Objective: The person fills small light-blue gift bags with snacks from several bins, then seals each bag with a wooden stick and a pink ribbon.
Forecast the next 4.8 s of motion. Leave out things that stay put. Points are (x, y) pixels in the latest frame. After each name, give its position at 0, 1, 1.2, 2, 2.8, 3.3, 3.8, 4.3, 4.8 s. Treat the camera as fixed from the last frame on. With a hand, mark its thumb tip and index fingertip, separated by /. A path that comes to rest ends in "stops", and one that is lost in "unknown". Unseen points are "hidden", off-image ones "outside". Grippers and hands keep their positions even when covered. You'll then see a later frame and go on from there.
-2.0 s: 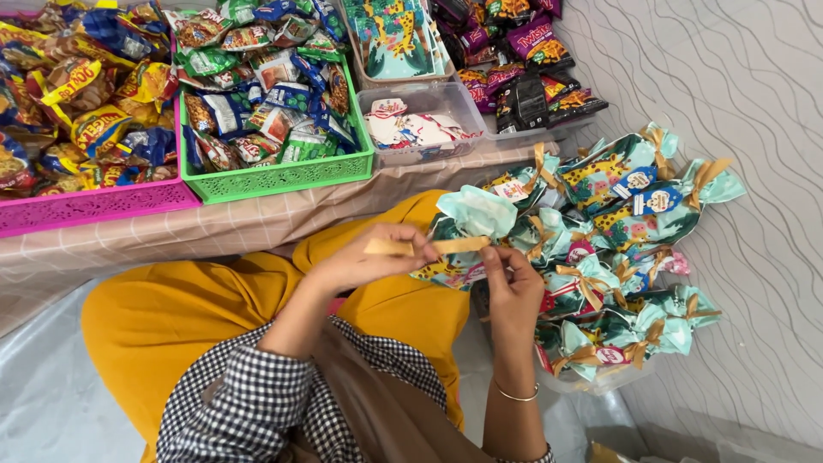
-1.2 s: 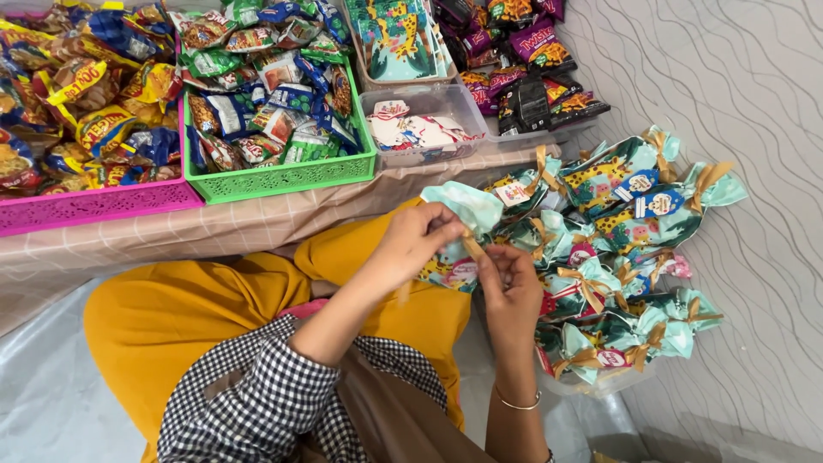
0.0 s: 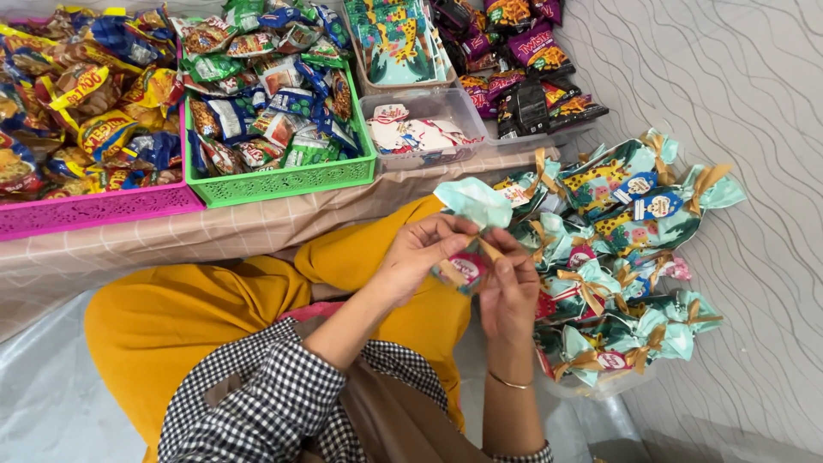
left hand: (470, 240)/(461, 249) (464, 255)/(460, 247) (469, 262)/(453, 236) (467, 261)/(454, 250) (460, 251)/(454, 247) (461, 250)/(455, 249) (457, 241)/(447, 243) (458, 231)/(450, 231) (455, 231)/(447, 231)
right hand: (498, 257)/(501, 266) (469, 242)/(469, 233) (468, 241)/(471, 236) (477, 238)/(477, 239) (463, 248)/(467, 242) (470, 258)/(485, 246) (463, 251)/(475, 251) (457, 247)/(470, 241) (469, 242)/(467, 249)

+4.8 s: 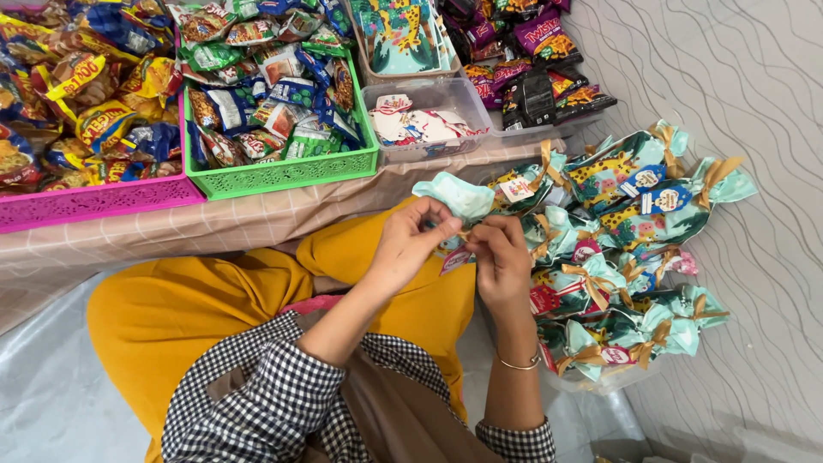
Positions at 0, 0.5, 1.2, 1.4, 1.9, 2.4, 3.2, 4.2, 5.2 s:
light-blue giraffe gift bag with pink tag: (457, 219) (454, 222) (462, 247) (511, 244) (764, 293) (699, 273) (705, 266) (697, 269) (697, 269)
left hand: (458, 223)/(450, 223) (435, 201)/(433, 208) (456, 241)/(448, 233) (451, 235)/(448, 226) (448, 278)/(451, 286) (439, 276)/(443, 286) (438, 275)/(443, 284) (360, 175)/(369, 141) (368, 155)/(381, 136)
right hand: (473, 234)/(471, 241) (486, 247)/(481, 257) (443, 259)/(497, 203) (520, 254)/(561, 225) (802, 290)/outside (722, 251)/(775, 264) (669, 277)/(738, 289) (407, 205)/(413, 202) (427, 66)/(441, 50)

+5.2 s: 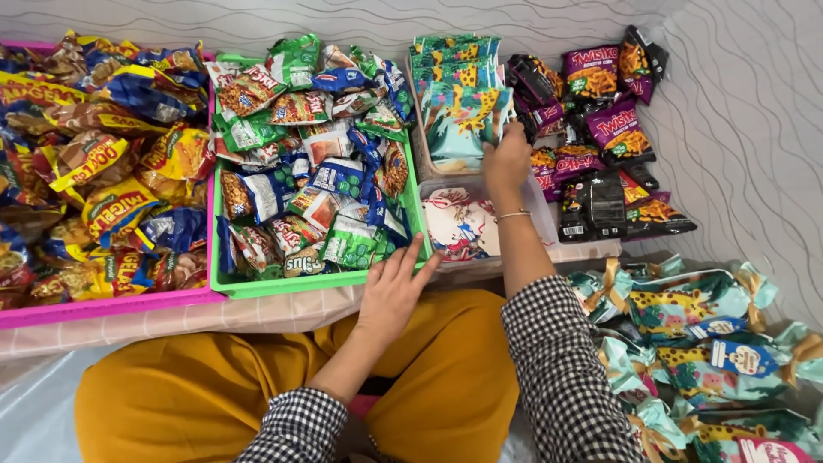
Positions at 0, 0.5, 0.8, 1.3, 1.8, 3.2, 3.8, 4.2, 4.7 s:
light-blue giraffe gift bag: (463, 122) (493, 194) (468, 287) (438, 353) (416, 404) (505, 417) (529, 411) (524, 403) (554, 352)
left hand: (419, 272)/(437, 255) (448, 287)/(437, 253) (442, 303)/(447, 306) (454, 352)/(425, 367) (459, 396)/(426, 398) outside/(530, 453) outside/(532, 462) outside/(529, 451) (507, 371)/(541, 321)
right hand: (485, 147)/(503, 133) (537, 190)/(548, 181) (503, 271)/(514, 265) (451, 398)/(474, 379) (496, 401)/(506, 403) (489, 425)/(485, 416) (487, 405)/(479, 384) (497, 422)/(484, 392) (703, 409)/(690, 396)

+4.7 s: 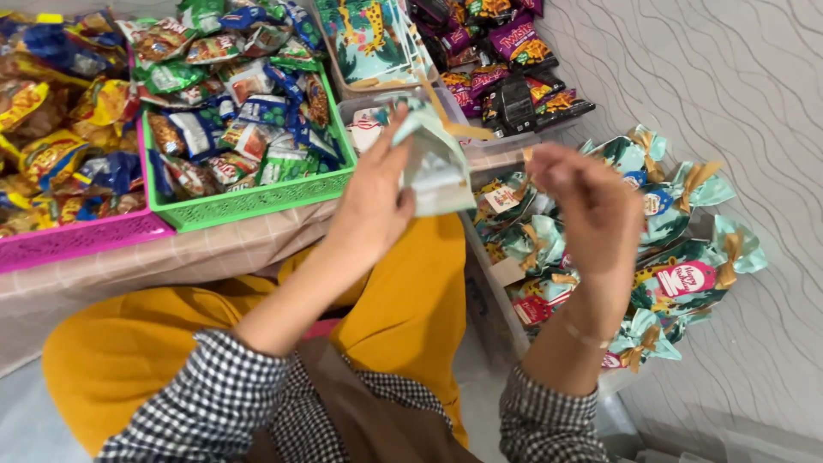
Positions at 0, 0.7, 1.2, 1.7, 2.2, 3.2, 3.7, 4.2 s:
light-blue giraffe gift bag: (428, 154) (437, 103) (445, 93) (441, 100) (453, 139) (429, 185) (429, 182) (411, 184)
purple Twistko snack packet: (562, 105) (562, 105) (551, 95) (607, 35) (559, 78) (478, 260) (473, 275) (488, 279)
left hand: (408, 199)/(420, 141) (423, 138)/(422, 80) (429, 130)/(431, 81) (427, 138)/(429, 91) (430, 163)/(444, 134) (434, 218)/(456, 206) (439, 234)/(462, 220) (458, 280)/(492, 262)
right hand: (551, 171)/(538, 162) (558, 127)/(577, 110) (534, 119)/(555, 105) (582, 91)/(615, 65) (545, 158)/(612, 124) (492, 293)/(500, 285) (484, 304)/(480, 295) (466, 300)/(487, 291)

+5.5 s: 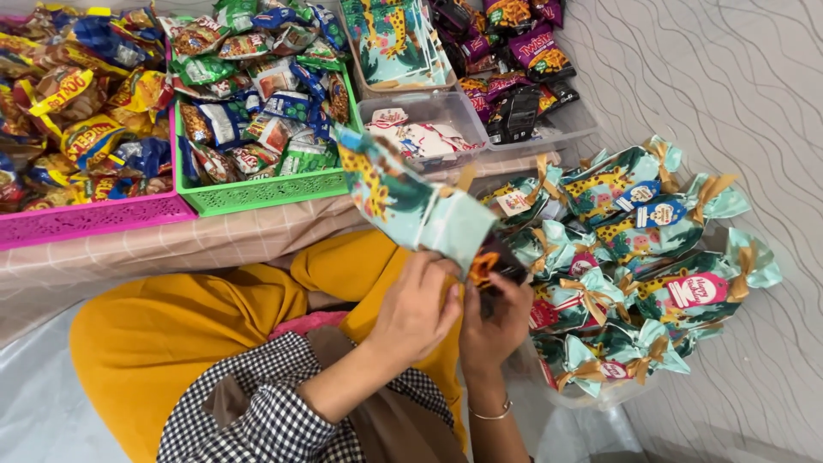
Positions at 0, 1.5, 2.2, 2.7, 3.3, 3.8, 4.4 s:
light-blue giraffe gift bag: (411, 203) (410, 221) (433, 252) (421, 254) (460, 253) (422, 112) (250, 73)
left hand: (455, 285)/(454, 270) (481, 309)/(473, 316) (446, 292)/(458, 291) (420, 247)/(428, 234) (436, 270)/(460, 229) (399, 120)/(412, 102) (196, 63)/(218, 35)
right hand: (470, 283)/(497, 274) (442, 308)/(440, 291) (467, 309)/(469, 308) (480, 271)/(461, 243) (477, 276)/(474, 223) (440, 130)/(435, 76) (357, 117)/(344, 105)

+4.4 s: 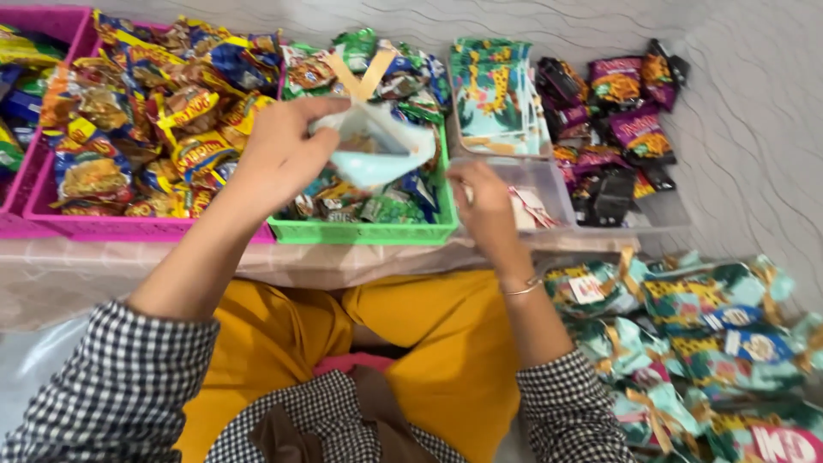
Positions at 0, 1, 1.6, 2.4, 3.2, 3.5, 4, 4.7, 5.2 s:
light-blue giraffe gift bag: (373, 144) (345, 157) (350, 182) (343, 170) (23, 56) outside outside outside outside
small Sukro peanut packet: hidden (426, 122) (341, 160) (339, 171) (32, 73) outside outside hidden hidden
yellow and blue Migelas noodle packet: (93, 170) (93, 170) (93, 170) (93, 170) hidden hidden hidden outside outside
left hand: (329, 133)/(351, 103) (301, 160)/(329, 129) (318, 179)/(338, 148) (326, 183)/(353, 146) outside outside outside outside outside
right hand: (453, 185)/(443, 172) (453, 140)/(452, 124) (389, 189)/(392, 178) (369, 175)/(360, 174) (127, 42)/(65, 35) (155, 133)/(132, 124) (123, 165)/(137, 150) outside/(13, 150) outside

